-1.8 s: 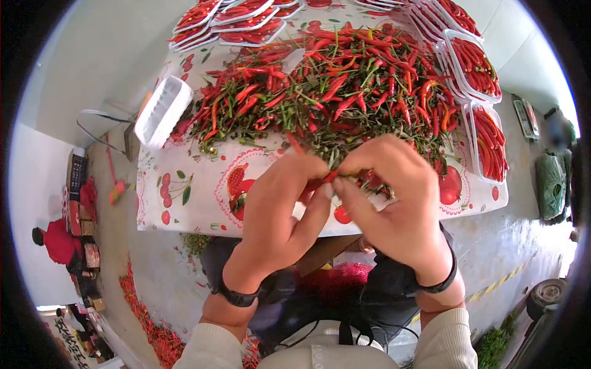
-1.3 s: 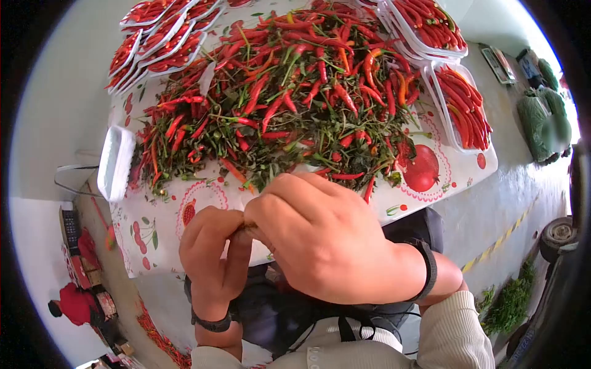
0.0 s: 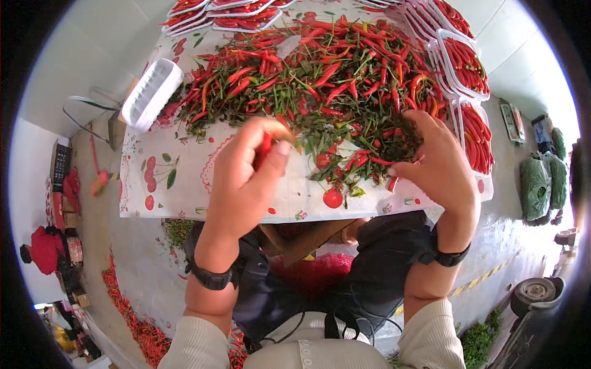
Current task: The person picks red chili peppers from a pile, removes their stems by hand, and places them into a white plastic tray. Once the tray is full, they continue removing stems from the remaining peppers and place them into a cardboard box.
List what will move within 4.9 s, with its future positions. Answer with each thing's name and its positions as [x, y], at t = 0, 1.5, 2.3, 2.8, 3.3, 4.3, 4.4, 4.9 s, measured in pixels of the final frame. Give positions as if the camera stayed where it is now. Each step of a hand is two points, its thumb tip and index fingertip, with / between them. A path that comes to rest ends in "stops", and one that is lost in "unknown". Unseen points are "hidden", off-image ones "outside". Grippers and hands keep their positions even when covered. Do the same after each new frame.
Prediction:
handful of red chili peppers: [264, 148] [243, 138] [212, 142] [194, 145] [167, 148] [221, 156] [238, 162] [255, 144]
clump of green leaves and stems: [319, 134] [268, 142] [245, 159] [222, 134] [187, 142] [175, 159] stops
left hand: [286, 143]/[286, 137] [257, 149]/[249, 129] [240, 162]/[234, 148] [215, 134]/[202, 123] [184, 141]/[176, 133] [233, 129]/[245, 133] [248, 136]/[260, 137] [277, 127]/[275, 122]
right hand: [398, 170]/[410, 116] [347, 133]/[341, 110] [322, 137]/[320, 123] [280, 150]/[258, 124] [282, 150]/[285, 143] [268, 160]/[263, 153] [280, 151]/[273, 140] [282, 129]/[281, 113]

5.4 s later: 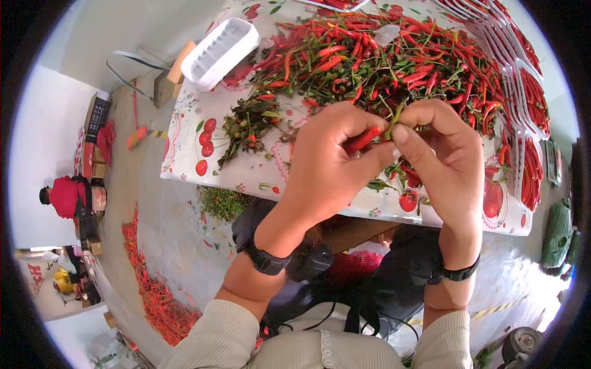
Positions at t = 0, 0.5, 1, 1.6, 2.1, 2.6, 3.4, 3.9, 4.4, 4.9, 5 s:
handful of red chili peppers: [364, 139] [368, 147] [363, 146] [215, 116] [242, 114] [218, 110] [242, 113] [326, 134] [355, 147] [326, 137] [294, 126]
curved red chili pepper: hidden hidden hidden hidden hidden [268, 113] [279, 80] [384, 123] [395, 123] [344, 137] [307, 126]
left hand: [392, 151]/[374, 134] [398, 156]/[389, 140] [387, 148]/[383, 140] [216, 82]/[223, 75] [265, 111]/[254, 105] [241, 97]/[232, 93] [269, 89]/[265, 83] [369, 129]/[364, 119] [360, 98]/[383, 123] [313, 85]/[327, 96] [275, 83]/[292, 85]
right hand: [396, 132]/[399, 126] [411, 136]/[412, 134] [406, 142]/[416, 136] [382, 139]/[379, 121] [361, 148]/[358, 133] [368, 143]/[365, 131] [374, 144]/[373, 123] [390, 131]/[393, 113] [403, 134]/[408, 118] [378, 150]/[369, 128] [381, 148]/[373, 124]

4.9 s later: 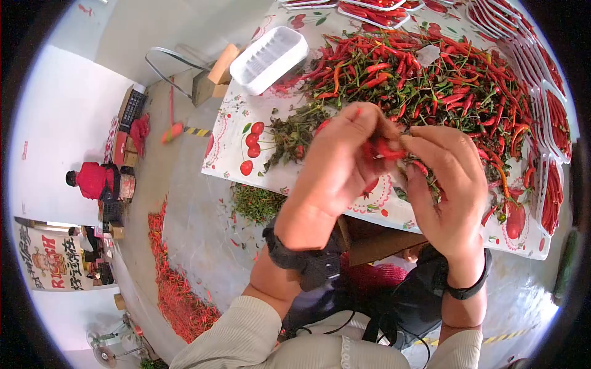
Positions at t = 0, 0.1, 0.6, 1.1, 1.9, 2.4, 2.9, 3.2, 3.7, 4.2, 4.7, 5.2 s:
handful of red chili peppers: [374, 150] [345, 138] [307, 121] [289, 111] [268, 119] [278, 148] [284, 143] [380, 155] [390, 154] [374, 148] [270, 138] [299, 142]
clump of green leaves and stems: [294, 136] hidden hidden hidden [310, 138] [312, 130] stops
curved red chili pepper: [390, 151] [357, 139] hidden hidden hidden hidden hidden hidden hidden hidden hidden hidden
tiny red chili pepper: [302, 146] [302, 146] [302, 146] [302, 146] [302, 146] [299, 150] [314, 119] [412, 170] [426, 166] [406, 154] hidden hidden
left hand: [365, 101]/[377, 112] [330, 95]/[344, 98] [322, 123]/[312, 118] [313, 107]/[306, 105] [296, 108]/[292, 111] [296, 155]/[285, 149] [300, 125]/[309, 117] [399, 172]/[403, 166] [419, 171]/[415, 164] [398, 157]/[398, 152] [259, 99]/[275, 92] [315, 152]/[309, 143]
right hand: [419, 166]/[413, 145] [422, 164]/[417, 142] [417, 162]/[416, 148] [443, 167]/[442, 153] [411, 168]/[409, 156] [402, 166]/[399, 151] [404, 165]/[407, 140] [419, 157]/[413, 147] [430, 168]/[437, 162] [427, 158]/[437, 153] [400, 164]/[394, 145] [422, 157]/[417, 138]

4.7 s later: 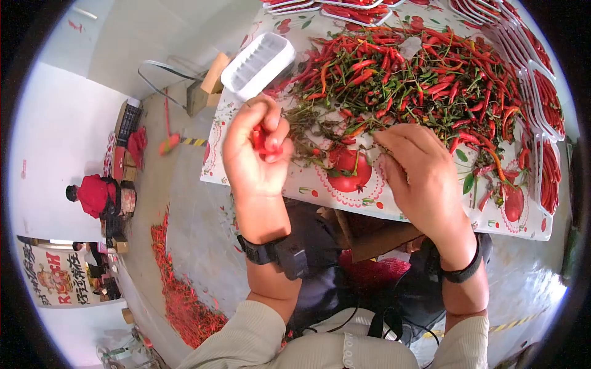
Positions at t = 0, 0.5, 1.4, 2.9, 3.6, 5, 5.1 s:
handful of red chili peppers: [262, 141] [291, 143] [370, 141] [376, 158] [379, 160] [399, 242] [401, 251]
small red chili with leafy stem: [316, 151] [316, 151] [412, 129] [418, 147] [416, 154] hidden hidden
left hand: [249, 105]/[264, 97] [307, 152]/[301, 143] [406, 134]/[404, 125] [414, 158]/[407, 158] [415, 160]/[406, 163] [403, 249]/[404, 240] [398, 250]/[402, 241]
right hand: [390, 156]/[382, 138] [411, 147]/[404, 128] [415, 147]/[413, 122] [420, 148]/[419, 157] [422, 137]/[412, 153] [479, 109]/[464, 119] [464, 118]/[460, 122]

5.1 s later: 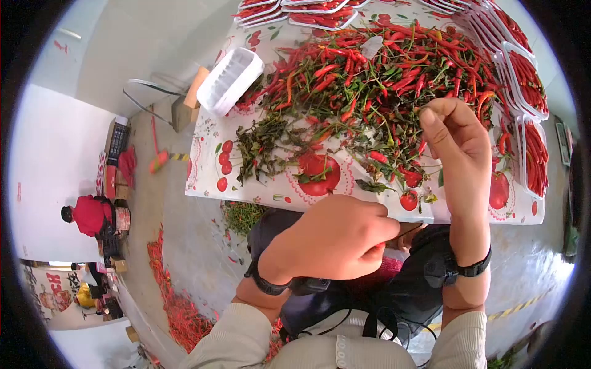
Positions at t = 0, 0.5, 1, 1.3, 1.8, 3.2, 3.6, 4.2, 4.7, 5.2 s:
short plump red chili pepper: [379, 157] [379, 157] [377, 157] [377, 159] [369, 144] [323, 197] [372, 251] hidden hidden hidden
thin dark red chili pepper: [461, 160] [461, 160] [461, 160] [461, 160] [461, 160] [461, 160] [454, 162] [443, 157] [431, 153] [391, 199]
left hand: [372, 248]/[374, 239] [379, 237]/[379, 221] [333, 151]/[325, 141] [358, 159]/[353, 148] [370, 150]/[365, 136] [332, 199]/[328, 194] [375, 258]/[378, 245] [397, 223]/[397, 209] [404, 184]/[400, 163] [393, 211]/[387, 200]
right hand: [425, 110]/[422, 114] [389, 135]/[391, 125] [392, 156]/[394, 141] [394, 165]/[398, 158] [394, 153]/[392, 141] [384, 177]/[378, 153] [471, 155]/[465, 148] [466, 170]/[457, 156] [449, 143]/[453, 134] [437, 180]/[438, 162]

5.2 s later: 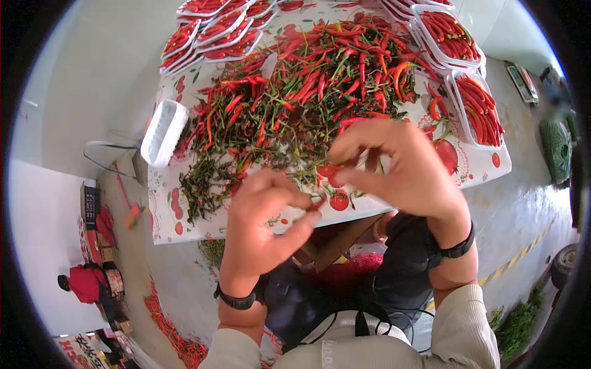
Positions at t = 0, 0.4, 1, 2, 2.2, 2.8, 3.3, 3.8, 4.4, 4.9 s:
long orange chili pepper: hidden [394, 128] hidden [397, 132] [381, 130] [362, 126] [362, 126] hidden hidden hidden
left hand: [314, 217]/[303, 209] [323, 250]/[320, 230] [325, 204]/[310, 166] [322, 241]/[320, 229] [325, 226]/[321, 216] [327, 211]/[326, 201] [330, 196]/[310, 175] [317, 180]/[311, 160] [247, 185]/[235, 178] [267, 185]/[255, 177]
right hand: [345, 176]/[339, 158] [415, 134]/[418, 121] [376, 140]/[378, 131] [419, 142]/[423, 126] [405, 141]/[401, 127] [405, 170]/[401, 161] [366, 161]/[357, 149] [343, 159]/[324, 140] [315, 148]/[321, 141] [317, 152]/[324, 145]

